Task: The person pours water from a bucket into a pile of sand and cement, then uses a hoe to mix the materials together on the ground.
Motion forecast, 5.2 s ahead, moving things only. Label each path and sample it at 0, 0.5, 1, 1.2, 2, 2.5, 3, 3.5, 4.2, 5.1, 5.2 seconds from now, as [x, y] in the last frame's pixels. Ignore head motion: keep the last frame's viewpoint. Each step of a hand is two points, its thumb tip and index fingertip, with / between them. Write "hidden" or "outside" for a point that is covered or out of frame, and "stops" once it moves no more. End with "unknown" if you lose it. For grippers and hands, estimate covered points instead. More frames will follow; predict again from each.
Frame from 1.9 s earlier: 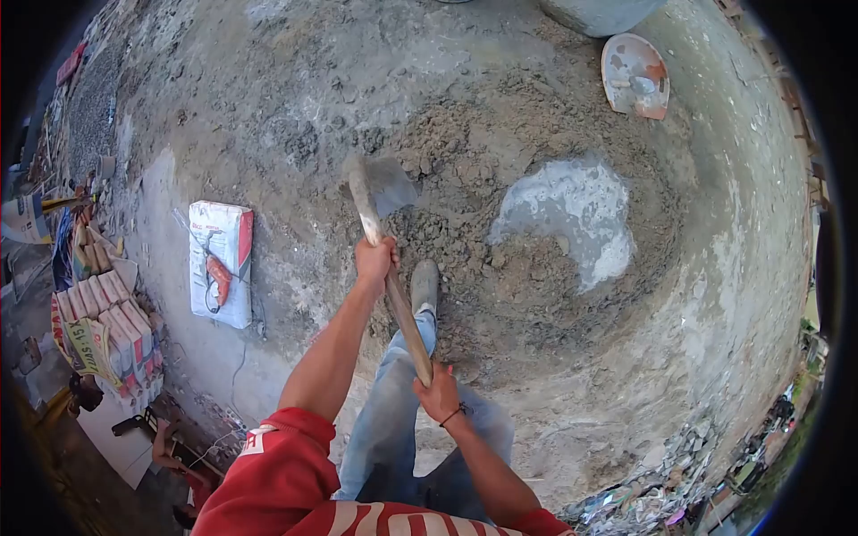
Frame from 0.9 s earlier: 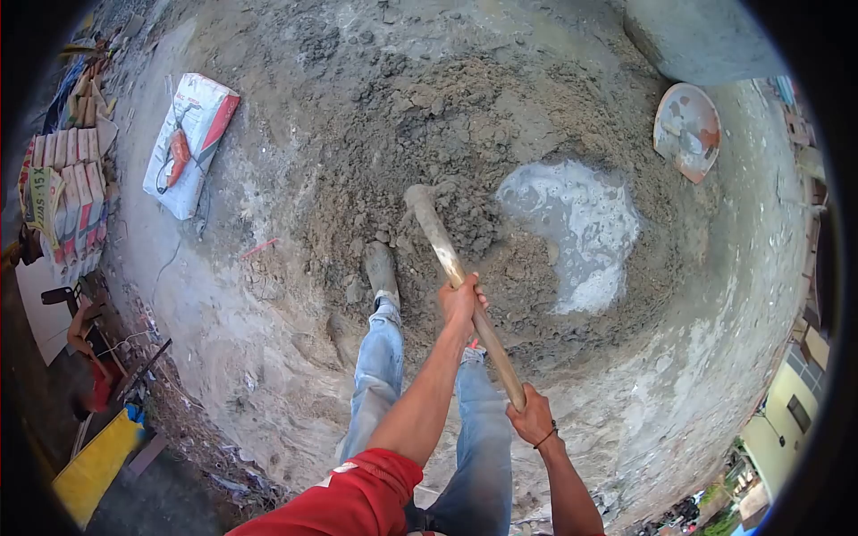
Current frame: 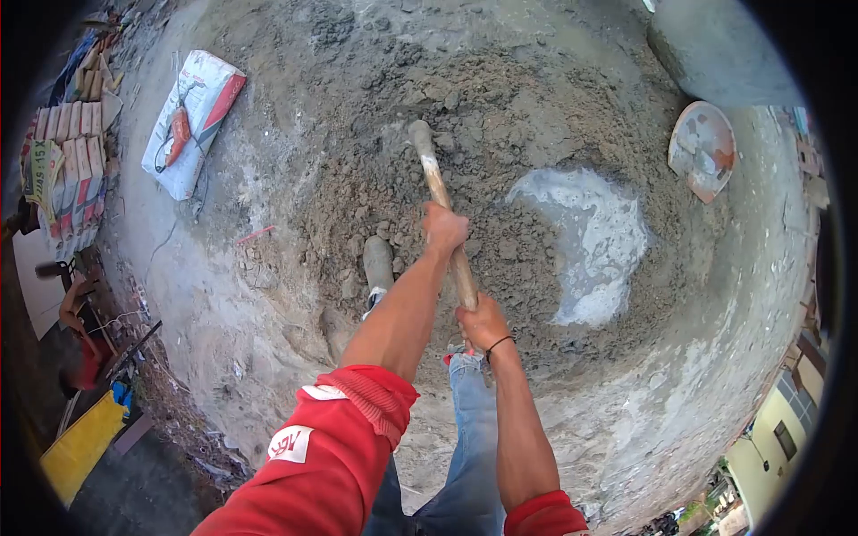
wooden-handled hoe: [440, 198] [453, 309] [312, 230] [380, 248] [349, 289] [449, 317] [458, 353] [466, 321] [491, 265] [543, 154] [562, 150]
left hand: [460, 215]/[439, 208] [473, 322]/[471, 330] [324, 222]/[325, 227] [402, 249]/[405, 255] [373, 301]/[360, 299] [468, 320]/[464, 323] [497, 361]/[488, 368] [474, 326]/[471, 328] [514, 234]/[510, 244] [562, 177]/[558, 173] [592, 173]/[586, 169]
right hand: [454, 309]/[463, 306] [507, 428]/[517, 419] [343, 307]/[354, 301] [424, 340]/[430, 335] [408, 403]/[410, 391] [478, 413]/[480, 410] [534, 441]/[540, 427] [491, 413]/[492, 410] [544, 400]/[554, 383] [550, 301]/[567, 291] [574, 299]/[589, 290]

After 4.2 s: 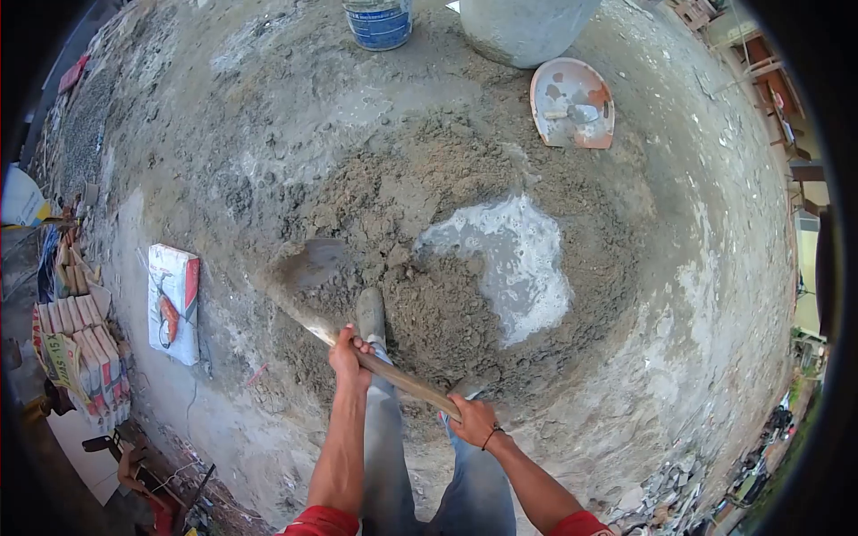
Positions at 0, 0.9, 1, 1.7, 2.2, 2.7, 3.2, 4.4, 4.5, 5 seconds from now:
wooden-handled hoe: [346, 348] [377, 246] [382, 237] [546, 224] [577, 237] [611, 242] [612, 308] [537, 209] [519, 171] [446, 208]
left hand: [347, 325]/[349, 332] [396, 253]/[392, 253] [407, 241]/[401, 241] [559, 242]/[555, 242] [579, 254]/[575, 255] [624, 283]/[621, 279] [605, 332]/[599, 323] [544, 230]/[531, 218] [523, 194]/[510, 181] [450, 233]/[436, 226]
right hand: [451, 418]/[455, 402] [424, 346]/[436, 333] [442, 336]/[453, 323] [569, 310]/[576, 302] [573, 299]/[581, 296] [585, 334]/[594, 332] [569, 369]/[570, 372] [497, 307]/[502, 299] [480, 265]/[483, 258] [444, 289]/[446, 287]

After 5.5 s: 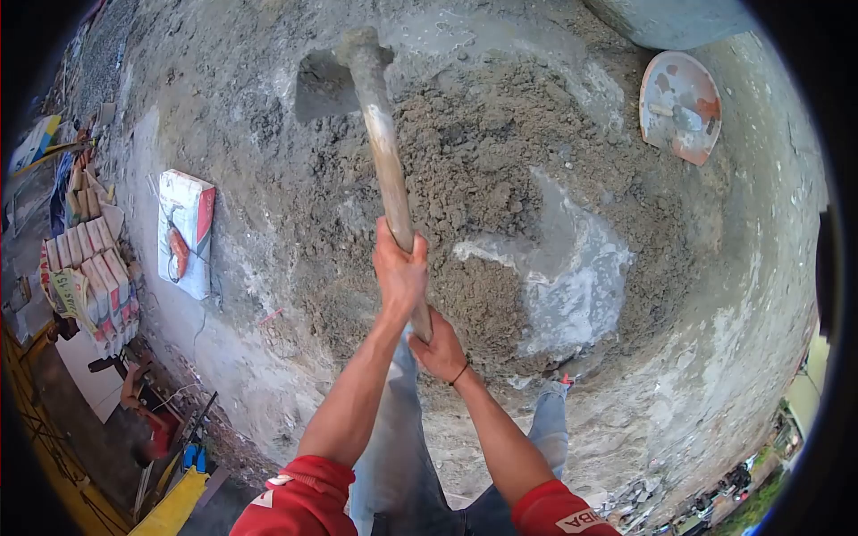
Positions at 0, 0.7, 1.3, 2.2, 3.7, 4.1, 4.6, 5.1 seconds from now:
wooden-handled hoe: [393, 188] [487, 314] [438, 368] [557, 440] [548, 302] [625, 330] [653, 346] [554, 371]
left hand: [417, 235]/[401, 225] [502, 327]/[495, 328] [460, 364]/[453, 365] [520, 409]/[522, 418] [529, 270]/[530, 273] [630, 338]/[629, 337] [647, 344]/[643, 332] [567, 409]/[564, 407]
right hand: [411, 336]/[418, 318] [499, 405]/[508, 393] [494, 454]/[502, 441] [614, 460]/[623, 444] [592, 353]/[593, 346] [596, 407]/[603, 400] [598, 404]/[597, 402] [507, 458]/[515, 450]

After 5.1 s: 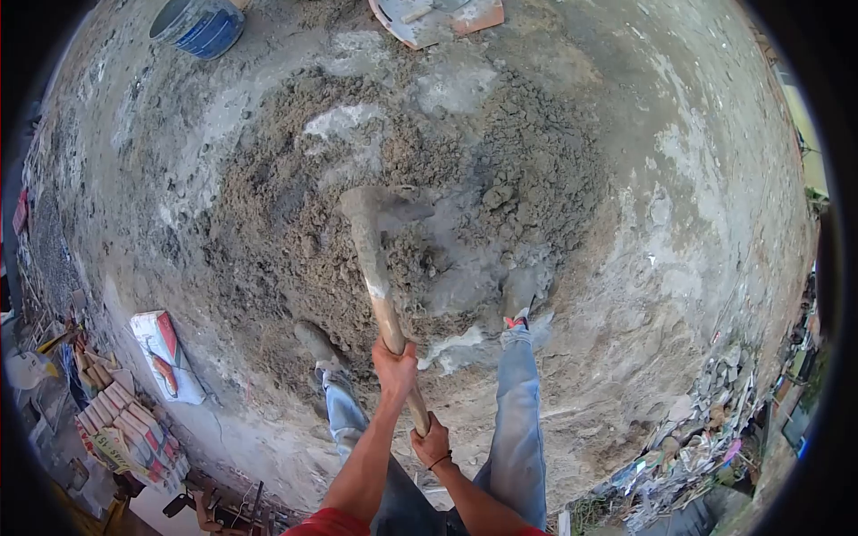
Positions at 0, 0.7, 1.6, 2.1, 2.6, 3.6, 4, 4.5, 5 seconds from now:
wooden-handled hoe: [383, 306] [399, 346] [423, 318] hidden hidden [400, 347] [400, 347] [400, 347] [402, 340]
left hand: [411, 339]/[405, 337] [405, 373]/[397, 367] [438, 350]/[425, 340] unknown
right hand: [413, 424]/[422, 412] [413, 452]/[421, 442] [428, 437]/[437, 428] unknown

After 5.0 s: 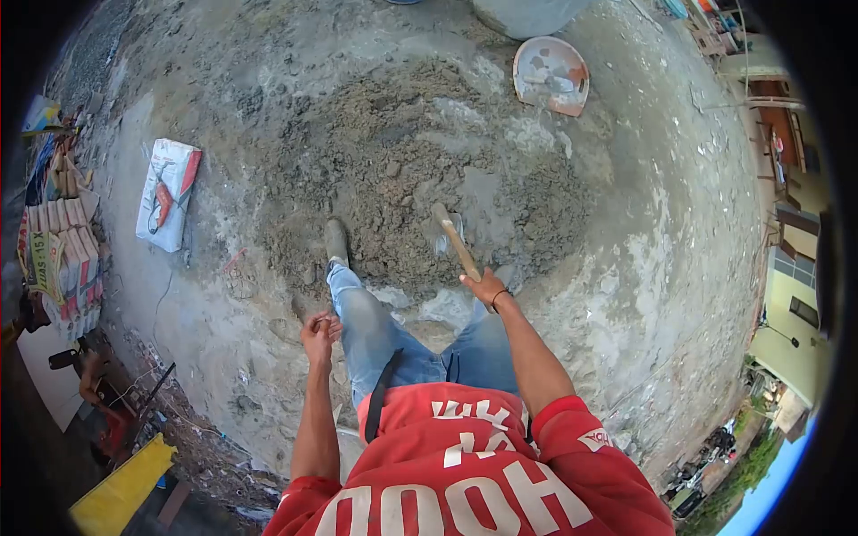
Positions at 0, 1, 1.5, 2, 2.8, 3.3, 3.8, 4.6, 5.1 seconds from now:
wooden-handled hoe: [457, 244] [317, 224] [365, 246] [394, 256] [378, 261] [479, 282] [489, 331] [362, 324] [464, 284]
left hand: [328, 315]/[328, 310] [318, 195]/[317, 196] [367, 234]/[362, 237] [385, 229]/[384, 233] [384, 254]/[378, 256] [478, 258]/[481, 264] [481, 309]/[480, 315] [356, 319]/[357, 320] [469, 275]/[470, 274]
right hand: [461, 277]/[484, 271] [351, 277]/[357, 269] [388, 285]/[393, 283] [451, 300]/[455, 292] [398, 302]/[405, 299] [559, 276]/[558, 266] [559, 378]/[562, 363] [398, 339]/[396, 328] [530, 267]/[524, 260]

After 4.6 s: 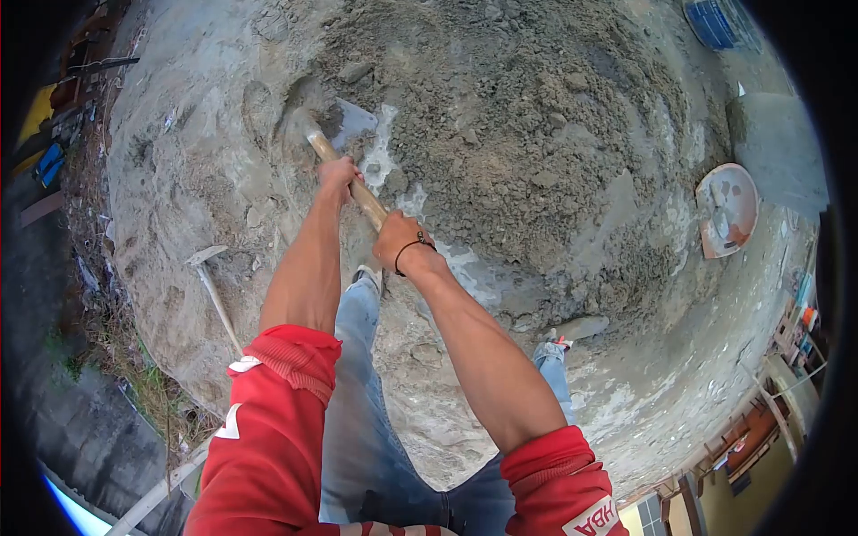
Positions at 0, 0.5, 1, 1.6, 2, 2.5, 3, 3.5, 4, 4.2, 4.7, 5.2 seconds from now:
wooden-handled hoe: [347, 178] [568, 289] [544, 307] [473, 232] [595, 295] [484, 274] [500, 292] [616, 342] [448, 290] [474, 327] [594, 352] [579, 401]
left hand: [352, 157]/[352, 162] [558, 271]/[559, 271] [574, 312]/[572, 319] [489, 252]/[466, 239] [605, 273]/[596, 278] [503, 264]/[489, 262] [500, 282]/[498, 285] [617, 315]/[615, 318] [458, 278]/[442, 274] [472, 311]/[460, 308] [589, 323]/[587, 328] [544, 378]/[547, 387]
right hand: [387, 244]/[401, 227] [638, 346]/[638, 331] [608, 409]/[617, 396] [488, 340]/[502, 330] [630, 414]/[633, 407] [523, 405]/[526, 388] [525, 363]/[528, 366] [673, 418]/[678, 405] [475, 402]/[477, 394] [485, 399]/[485, 400] [647, 426]/[650, 413] [666, 414]/[664, 394]

